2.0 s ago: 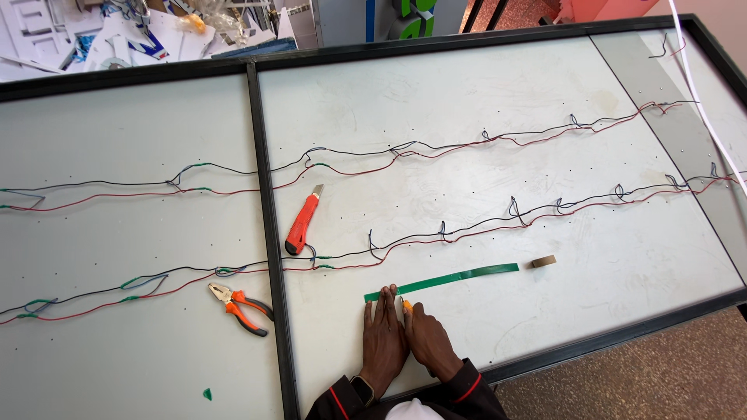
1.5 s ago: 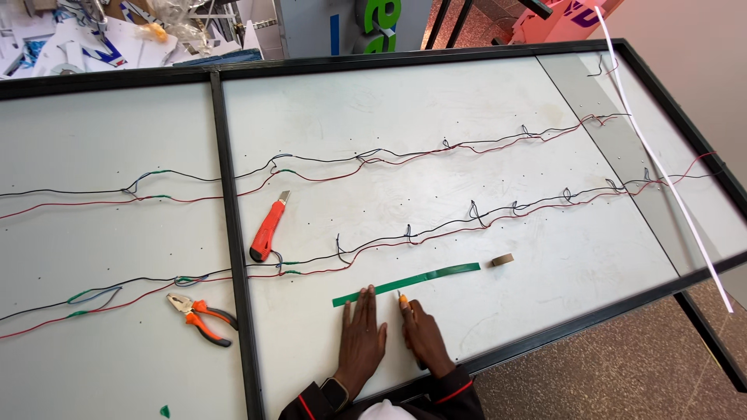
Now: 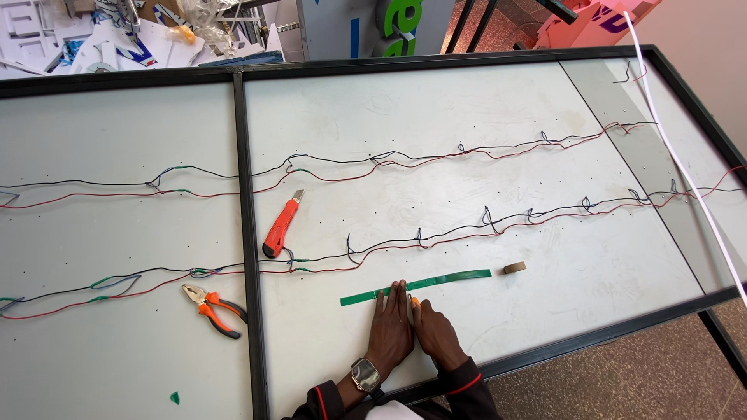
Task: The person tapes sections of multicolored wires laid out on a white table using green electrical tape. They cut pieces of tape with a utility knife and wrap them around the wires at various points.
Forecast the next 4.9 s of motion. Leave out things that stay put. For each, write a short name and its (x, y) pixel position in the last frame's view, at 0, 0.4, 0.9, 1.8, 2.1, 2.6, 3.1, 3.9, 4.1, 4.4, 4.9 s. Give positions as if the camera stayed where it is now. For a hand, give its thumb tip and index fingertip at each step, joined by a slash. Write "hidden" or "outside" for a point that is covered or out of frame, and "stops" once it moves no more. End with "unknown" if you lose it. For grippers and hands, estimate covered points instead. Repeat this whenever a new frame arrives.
yellow utility knife: (416, 304) (423, 312) (437, 314) (425, 320) (438, 358) (438, 358) (438, 358) hidden hidden hidden hidden
piece of green tape: (357, 297) (357, 297) (357, 297) (344, 305) (361, 324) (351, 307) (350, 301) (338, 196) (314, 171) (314, 154) (316, 152)
left hand: (413, 318)/(411, 284) (393, 310)/(388, 277) (341, 309)/(344, 305) (332, 309)/(338, 309) (352, 324)/(357, 325) (342, 310)/(347, 308) (340, 294)/(342, 293) (327, 170)/(317, 166) (309, 148)/(306, 151) (299, 142)/(306, 152) (295, 150)/(304, 156)
right hand: (414, 307)/(419, 320) (418, 314)/(422, 338) (430, 328)/(443, 325) (426, 332)/(435, 324) (402, 305)/(397, 308) (353, 314)/(355, 333) (349, 300)/(352, 312) (331, 176)/(326, 188) (311, 149)/(303, 158) (312, 146)/(311, 152) (314, 150)/(312, 157)

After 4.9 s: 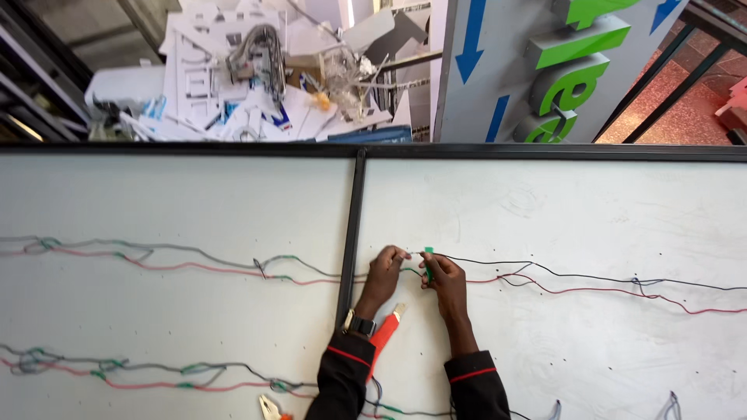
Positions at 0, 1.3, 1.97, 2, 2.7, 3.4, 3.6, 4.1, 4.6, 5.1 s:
piece of green tape: (428, 264) (414, 265) (414, 264) (415, 264) (424, 265) (431, 276) (426, 284) (422, 287) (424, 286) (435, 283)
left hand: (405, 253)/(413, 260) (409, 255)/(410, 256) (409, 259)/(415, 261) (408, 259)/(415, 260) (419, 277)/(422, 272) (429, 281)/(433, 274) (425, 279)/(432, 269) (436, 275)/(430, 286) (436, 270)/(447, 275) (429, 276)/(444, 275)
right hand: (426, 256)/(422, 261) (407, 274)/(408, 278) (407, 272)/(406, 267) (407, 273)/(406, 268) (422, 259)/(422, 261) (414, 266)/(416, 259) (426, 275)/(425, 257) (419, 288)/(415, 279) (411, 296)/(414, 293) (435, 267)/(435, 267)

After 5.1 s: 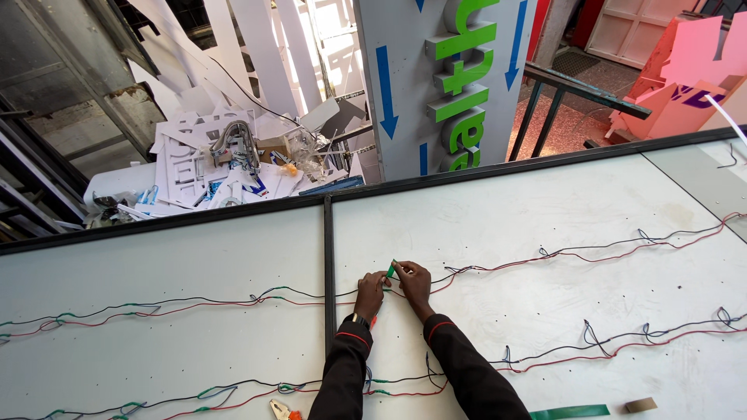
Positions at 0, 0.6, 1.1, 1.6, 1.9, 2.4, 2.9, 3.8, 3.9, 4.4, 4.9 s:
left hand: (388, 270)/(400, 267) (397, 275)/(400, 272) (395, 278)/(397, 286) (394, 275)/(393, 287) (396, 276)/(403, 274) (396, 278)/(401, 272) (390, 279)/(396, 276) (393, 271)/(403, 273) (392, 276)/(399, 275) (395, 273)/(397, 269) (396, 273)/(398, 278)
right hand: (387, 256)/(389, 258) (383, 264)/(388, 268) (386, 276)/(385, 272) (379, 279)/(375, 276) (379, 269)/(377, 270) (382, 269)/(387, 271) (388, 265)/(383, 262) (373, 278)/(377, 279) (377, 268)/(381, 273) (383, 271)/(384, 272) (392, 286)/(381, 270)

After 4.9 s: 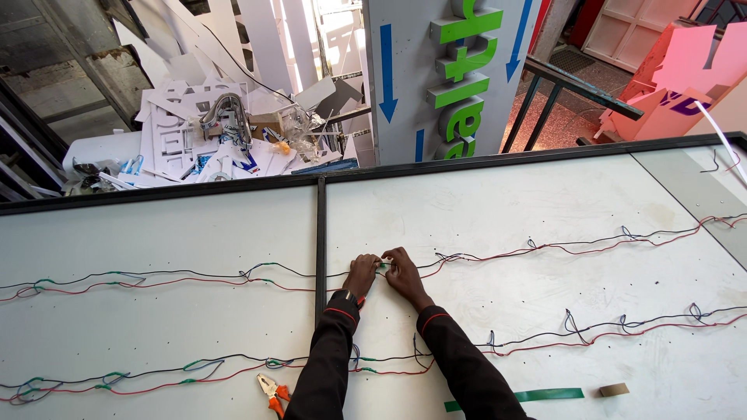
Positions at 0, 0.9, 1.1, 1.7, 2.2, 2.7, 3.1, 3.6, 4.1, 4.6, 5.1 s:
left hand: (389, 257)/(391, 262) (387, 251)/(390, 264) (385, 250)/(387, 262) (388, 252)/(388, 264) (387, 254)/(391, 255) (385, 256)/(388, 260) (389, 258)/(388, 262) (437, 388)/(438, 378) (450, 399)/(455, 398) (457, 394)/(455, 401) (444, 396)/(461, 387)
right hand: (385, 269)/(375, 252) (377, 251)/(380, 258) (376, 253)/(379, 259) (377, 253)/(377, 253) (375, 260)/(379, 266) (375, 260)/(377, 260) (369, 253)/(377, 266) (477, 364)/(474, 362) (508, 395)/(504, 395) (491, 399)/(487, 400) (464, 401)/(464, 400)

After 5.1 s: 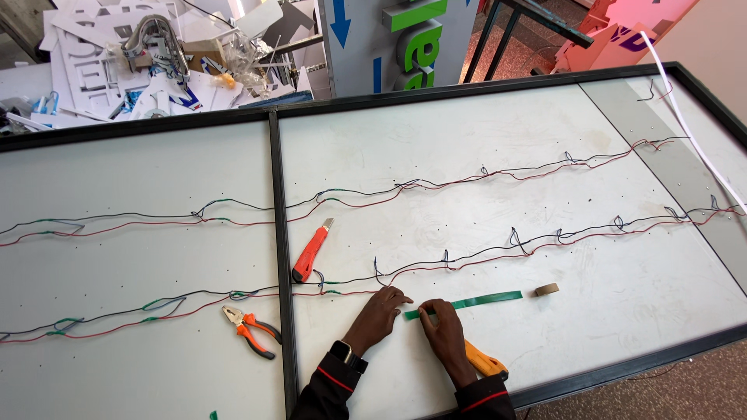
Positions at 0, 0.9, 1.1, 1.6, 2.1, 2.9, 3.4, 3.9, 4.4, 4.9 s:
piece of green tape: (414, 314) (412, 309) (403, 312) (406, 304) (398, 277) (388, 283) (384, 277) (380, 281) (380, 283) (380, 287)
left hand: (401, 311)/(416, 302) (406, 311)/(407, 312) (396, 316)/(398, 320) (387, 287)/(392, 273) (392, 268)/(390, 272) (377, 267)/(378, 269) (377, 268)/(384, 259) (378, 268)/(382, 266) stops
right hand: (419, 315)/(419, 314) (410, 322)/(420, 296) (398, 323)/(401, 320) (399, 295)/(394, 298) (393, 263)/(386, 265) (377, 276)/(381, 283) (373, 270)/(372, 274) (369, 272)/(368, 278) (388, 294)/(382, 283) (375, 279)/(366, 278)

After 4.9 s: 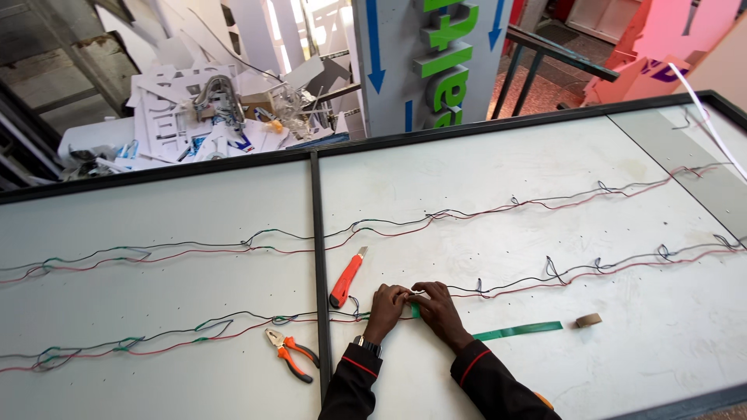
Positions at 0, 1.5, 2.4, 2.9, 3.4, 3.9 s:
piece of green tape: (414, 307) (416, 291) stops
right hand: (409, 302)/(400, 300) (418, 288)/(410, 276) (408, 276)/(409, 277) (410, 278)/(412, 268) (408, 293)/(405, 289) (407, 277)/(410, 280)

